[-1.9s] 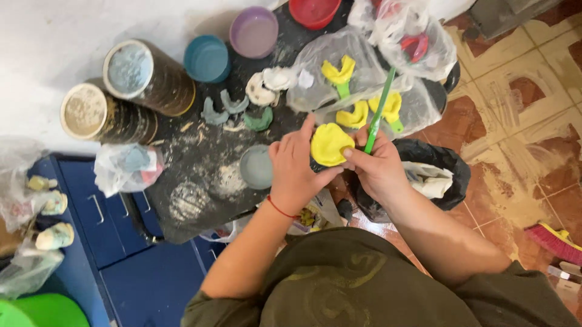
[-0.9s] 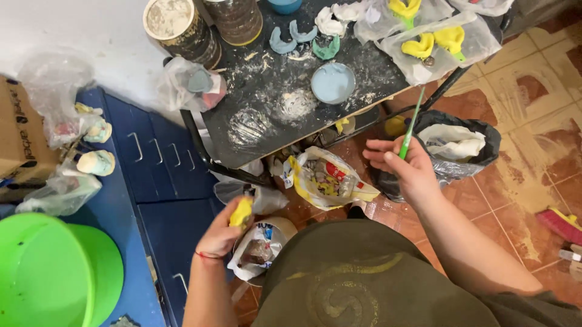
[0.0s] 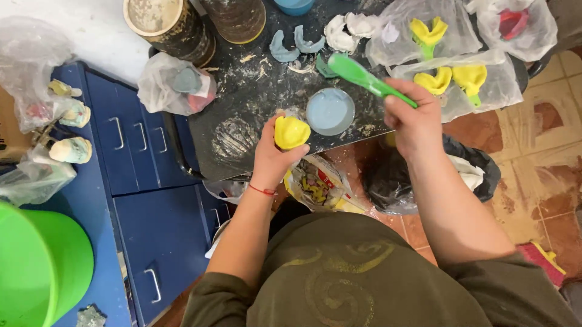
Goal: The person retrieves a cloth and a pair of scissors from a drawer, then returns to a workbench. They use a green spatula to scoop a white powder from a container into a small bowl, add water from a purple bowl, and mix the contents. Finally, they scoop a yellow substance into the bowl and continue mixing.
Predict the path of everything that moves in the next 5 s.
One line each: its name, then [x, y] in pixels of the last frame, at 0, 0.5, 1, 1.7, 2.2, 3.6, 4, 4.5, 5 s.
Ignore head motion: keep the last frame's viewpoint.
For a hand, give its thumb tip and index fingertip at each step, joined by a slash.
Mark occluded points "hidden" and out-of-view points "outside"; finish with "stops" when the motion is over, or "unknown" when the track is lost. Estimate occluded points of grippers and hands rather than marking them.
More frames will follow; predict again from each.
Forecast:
yellow dental impression mold: [291, 133] [286, 118] [291, 115] [286, 114] [289, 107] [310, 113] [310, 122] [312, 121] [314, 119]
green spatula: [371, 81] [441, 76] [353, 124] [361, 124] [365, 119] [362, 117] [349, 115] stops
left hand: [309, 145]/[280, 117] [297, 134]/[284, 104] [301, 128]/[291, 104] [299, 131]/[276, 94] [300, 122]/[277, 87] [318, 135]/[303, 95] [320, 140]/[304, 102] [323, 135]/[305, 100] [324, 135]/[306, 98]
right hand: [385, 99]/[388, 85] [472, 72]/[471, 75] [360, 124]/[359, 118] [383, 121]/[373, 119] [387, 116]/[379, 112] [367, 125]/[367, 114] [351, 116]/[350, 111] [353, 122]/[354, 115] [354, 121]/[354, 115]

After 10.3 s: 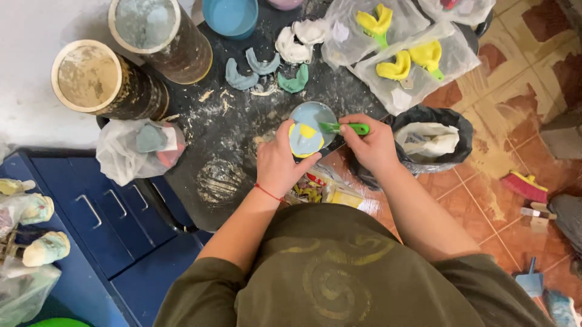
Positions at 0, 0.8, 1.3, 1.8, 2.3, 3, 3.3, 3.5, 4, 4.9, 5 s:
yellow dental impression mold: [306, 139] [304, 140] [304, 139] [307, 140] [305, 141] [297, 139] [293, 136] [289, 134] [286, 133] [306, 135] [304, 134]
green spatula: [343, 128] [343, 129] [343, 127] [344, 127] [344, 128] [351, 124] [340, 131] [341, 130] [359, 120] [350, 146] [352, 147]
left hand: [319, 156]/[291, 121] [315, 156]/[289, 125] [317, 155]/[289, 123] [318, 154]/[291, 122] [316, 158]/[290, 125] [310, 156]/[280, 120] [308, 149]/[272, 119] [305, 145]/[271, 118] [301, 148]/[265, 115] [323, 155]/[287, 113] [322, 155]/[286, 114]
right hand: [343, 129]/[342, 123] [346, 127]/[344, 123] [344, 127]/[342, 123] [346, 126]/[344, 123] [346, 126]/[343, 123] [354, 127]/[351, 118] [343, 132]/[341, 125] [353, 120]/[347, 120] [386, 111]/[370, 112] [363, 162]/[362, 145] [364, 165]/[363, 147]

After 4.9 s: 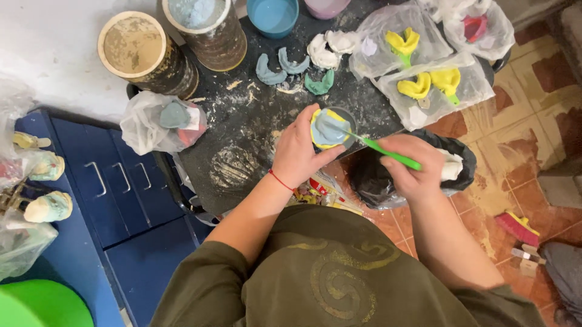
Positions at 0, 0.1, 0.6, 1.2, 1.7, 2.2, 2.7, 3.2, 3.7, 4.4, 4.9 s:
yellow dental impression mold: [329, 129] [328, 128] [326, 131] [316, 129] [315, 126] [324, 120] [332, 123] [332, 123] [331, 120] stops
green spatula: [371, 144] [373, 144] [368, 146] [353, 142] [364, 141] [385, 121] [374, 136] [368, 141] [372, 132] [383, 130] [368, 126]
left hand: [343, 150]/[315, 105] [342, 150]/[314, 106] [337, 150]/[311, 110] [329, 141]/[299, 109] [328, 138]/[299, 109] [337, 138]/[310, 99] [346, 144]/[318, 102] [346, 143]/[317, 101] [346, 139]/[317, 97] stops
right hand: [381, 160]/[382, 144] [383, 162]/[383, 146] [376, 157]/[378, 143] [355, 146]/[354, 138] [382, 132]/[372, 135] [416, 123]/[405, 116] [384, 150]/[386, 136] [378, 157]/[378, 143] [382, 146]/[384, 134] [394, 143]/[398, 133] [380, 140]/[386, 127]

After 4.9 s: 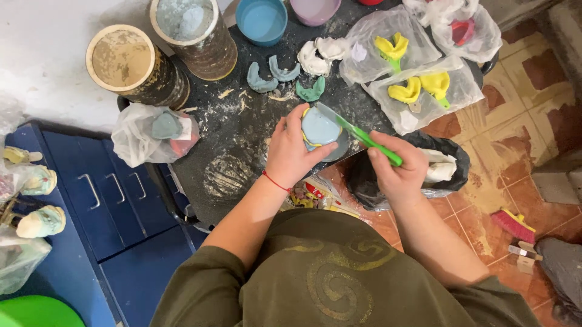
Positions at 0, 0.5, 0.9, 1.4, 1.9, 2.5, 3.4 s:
yellow dental impression mold: [320, 126] [320, 130] [318, 130] [308, 125] [297, 123] [309, 125] [316, 124]
green spatula: [359, 134] [358, 130] [353, 143] [377, 132] [350, 154] [376, 134] [364, 140]
left hand: [333, 147]/[305, 107] [333, 151]/[307, 110] [331, 150]/[305, 108] [322, 143]/[293, 104] [314, 141]/[280, 102] [324, 143]/[295, 102] [330, 145]/[301, 103]
right hand: [372, 149]/[377, 136] [373, 141]/[374, 130] [364, 160]/[365, 147] [393, 139]/[393, 129] [368, 151]/[363, 149] [404, 145]/[402, 132] [380, 157]/[381, 144]

